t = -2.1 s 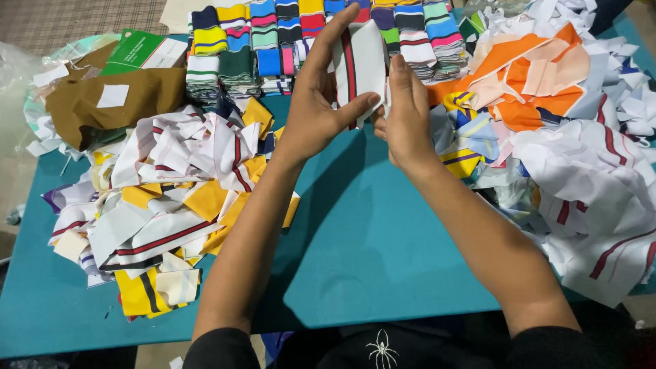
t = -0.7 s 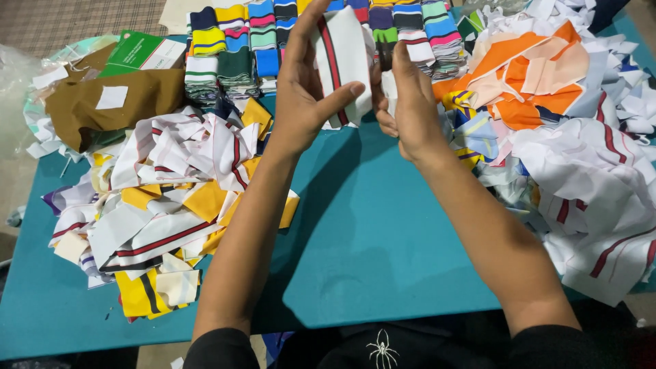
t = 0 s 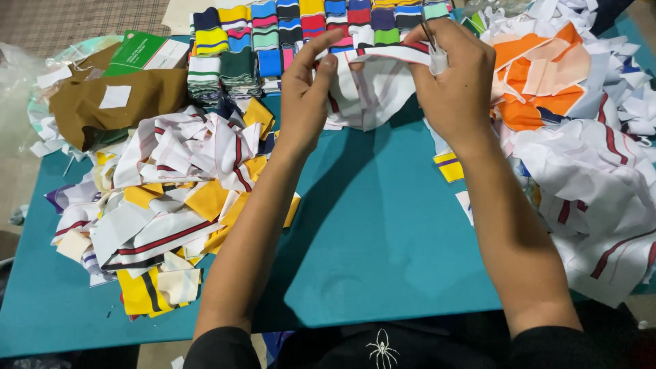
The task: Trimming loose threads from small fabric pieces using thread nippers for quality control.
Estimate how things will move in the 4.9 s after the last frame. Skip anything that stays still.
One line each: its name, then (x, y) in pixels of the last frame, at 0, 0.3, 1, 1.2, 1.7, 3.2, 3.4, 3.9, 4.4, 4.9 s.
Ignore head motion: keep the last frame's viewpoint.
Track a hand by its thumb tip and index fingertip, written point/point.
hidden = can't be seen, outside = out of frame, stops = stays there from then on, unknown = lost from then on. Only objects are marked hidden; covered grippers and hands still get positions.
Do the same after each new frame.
white fabric with red stripes: (371, 84) (346, 76) (373, 60) (391, 42) (370, 115) (345, 73) (348, 68) (350, 68) (354, 69) (355, 73)
white thread nippers: (436, 53) (424, 73) (433, 56) (502, 32) (413, 72) (369, 97) (372, 98) (376, 96) stops
left hand: (329, 56)/(340, 34) (337, 68)/(330, 17) (364, 76)/(354, 34) (393, 82)/(399, 65) (356, 96)/(366, 84) (349, 81)/(341, 23) (356, 82)/(346, 21) (361, 80)/(345, 16) (363, 82)/(348, 15) (367, 86)/(353, 19)
right hand: (399, 55)/(409, 32) (379, 99)/(389, 71) (397, 55)/(401, 49) (475, 25)/(485, 8) (393, 88)/(404, 76) (374, 71)/(361, 96) (374, 73)/(364, 91) (382, 72)/(364, 80) (383, 72)/(374, 91) (386, 70)/(366, 73)

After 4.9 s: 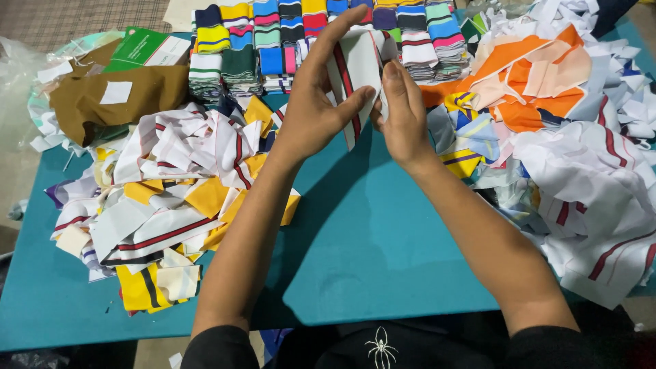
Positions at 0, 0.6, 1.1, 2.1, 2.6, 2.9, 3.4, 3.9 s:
white fabric with red stripes: (359, 72) (350, 90) (356, 65) (364, 66) (366, 65) (371, 72) (372, 70) (376, 74)
white thread nippers: (383, 97) (372, 92) (380, 98) (391, 100) (393, 97) (398, 96) stops
left hand: (371, 84)/(358, 17) (353, 65)/(351, 40) (367, 72)/(343, 10) (378, 82)/(348, 16) (383, 88)/(352, 17) (389, 94)/(360, 18) (391, 96)/(362, 21) (394, 102)/(370, 23)
right hand: (390, 69)/(369, 71) (371, 74)/(364, 88) (385, 65)/(369, 78) (397, 61)/(381, 83) (402, 60)/(384, 84) (406, 57)/(383, 74) (410, 53)/(389, 70) (409, 56)/(385, 62)

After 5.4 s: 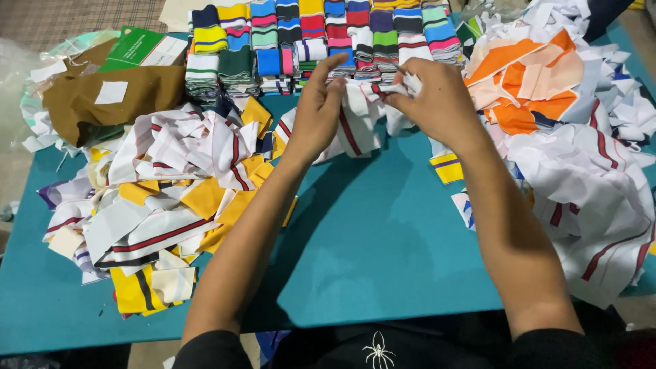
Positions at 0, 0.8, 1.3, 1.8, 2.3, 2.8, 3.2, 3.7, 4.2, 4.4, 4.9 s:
white fabric with red stripes: (357, 115) (352, 129) (358, 132) (359, 131) (357, 129) (354, 127) (350, 122) (355, 125) stops
white thread nippers: (406, 79) (403, 123) (396, 129) (394, 131) (396, 129) (401, 123) (371, 156) (374, 152) stops
left hand: (340, 77)/(348, 55) (323, 128)/(331, 98) (342, 136)/(336, 107) (347, 138)/(339, 106) (349, 141)/(337, 102) (342, 130)/(321, 89) (353, 132)/(326, 83) (362, 143)/(345, 97) (367, 147)/(350, 99) (367, 147)/(350, 99) (371, 153)/(356, 103)
right hand: (383, 97)/(398, 86) (390, 124)/(389, 116) (385, 126)/(389, 128) (379, 130)/(386, 132) (381, 129)/(388, 127) (389, 116)/(395, 115) (371, 136)/(361, 150) (376, 132)/(363, 146) (374, 128)/(366, 146) stops

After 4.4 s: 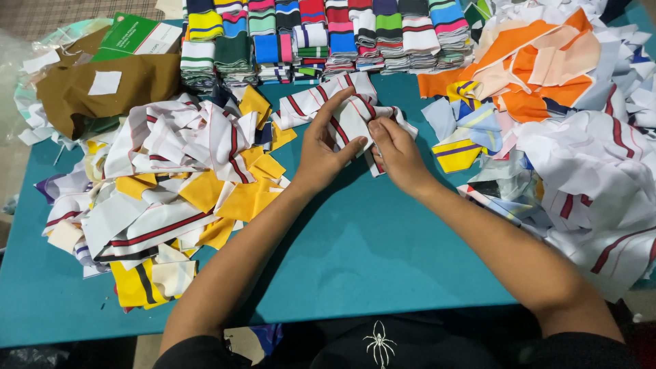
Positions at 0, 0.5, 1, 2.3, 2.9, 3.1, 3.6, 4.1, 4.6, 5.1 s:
white fabric with red stripes: (354, 117) (357, 120) (358, 120) (342, 113) (349, 112) (347, 114) (341, 110) (344, 105) (341, 103) (346, 104)
white thread nippers: (374, 146) (378, 144) (380, 143) (377, 118) (371, 134) (381, 129) (379, 128) (378, 125) (376, 125) (390, 116)
left hand: (366, 138)/(348, 88) (371, 145)/(355, 92) (370, 147)/(355, 93) (329, 114)/(323, 83) (348, 128)/(330, 79) (326, 114)/(327, 87) (310, 102)/(303, 77) (335, 127)/(354, 109) (334, 128)/(353, 115) (334, 122)/(354, 107)
right hand: (372, 120)/(368, 142) (375, 117)/(370, 140) (376, 123)/(369, 143) (375, 123)/(364, 124) (373, 124)/(365, 135) (364, 130)/(376, 119) (380, 129)/(380, 123) (382, 127)/(381, 121) (381, 127)/(380, 122) (384, 120)/(387, 116)

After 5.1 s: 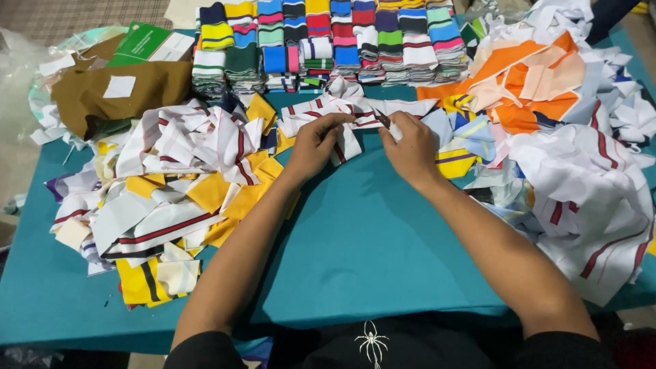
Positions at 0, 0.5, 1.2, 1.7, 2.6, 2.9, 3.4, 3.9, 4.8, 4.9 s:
white fabric with red stripes: (348, 113) (353, 118) (349, 113) (347, 115) (348, 121) (348, 121) (350, 124) (353, 124) (357, 129) (357, 129)
white thread nippers: (390, 125) (379, 133) (370, 149) (366, 151) (369, 153) (369, 151) (371, 153) (374, 152) stops
left hand: (336, 129)/(356, 116) (337, 122)/(339, 102) (339, 124)/(341, 101) (352, 129)/(335, 94) (360, 137)/(345, 99) (362, 139)/(344, 99) (368, 144)/(348, 99) (367, 146)/(348, 99) (371, 153)/(354, 103) (372, 154)/(356, 103)
right hand: (384, 129)/(387, 125) (377, 132)/(369, 129) (371, 131)/(358, 143) (369, 131)/(354, 148) (368, 131)/(362, 150) (369, 129)/(362, 149) (370, 129)/(359, 140) (370, 124)/(360, 141) (373, 119)/(366, 140) (373, 119)/(363, 138)

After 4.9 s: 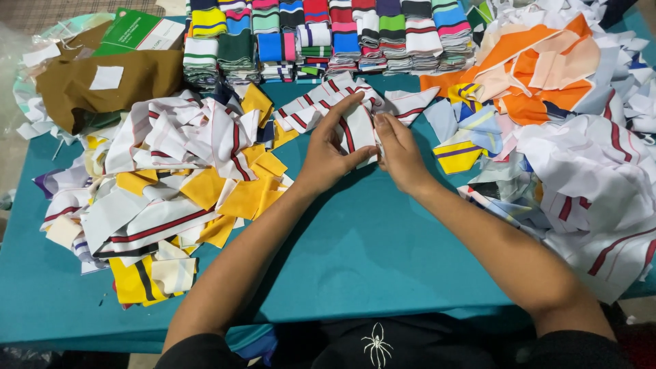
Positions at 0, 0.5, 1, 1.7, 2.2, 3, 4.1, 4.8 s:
white fabric with red stripes: (359, 121) (360, 124) (355, 121) (387, 87) (370, 94) (360, 106) (354, 109) (353, 108)
white thread nippers: (379, 144) (380, 145) (380, 137) (492, 69) (424, 73) (369, 128) (365, 136) (366, 138)
left hand: (374, 147)/(358, 93) (378, 153)/(362, 93) (373, 146)/(355, 91) (327, 93)/(319, 55) (326, 105)/(328, 69) (342, 126)/(344, 103) (357, 130)/(343, 88) (358, 130)/(338, 84)
right hand: (376, 111)/(365, 130) (376, 110)/(363, 127) (377, 110)/(371, 133) (472, 70)/(489, 50) (410, 82)/(419, 63) (372, 114)/(360, 121) (366, 114)/(357, 139) (363, 111)/(359, 138)

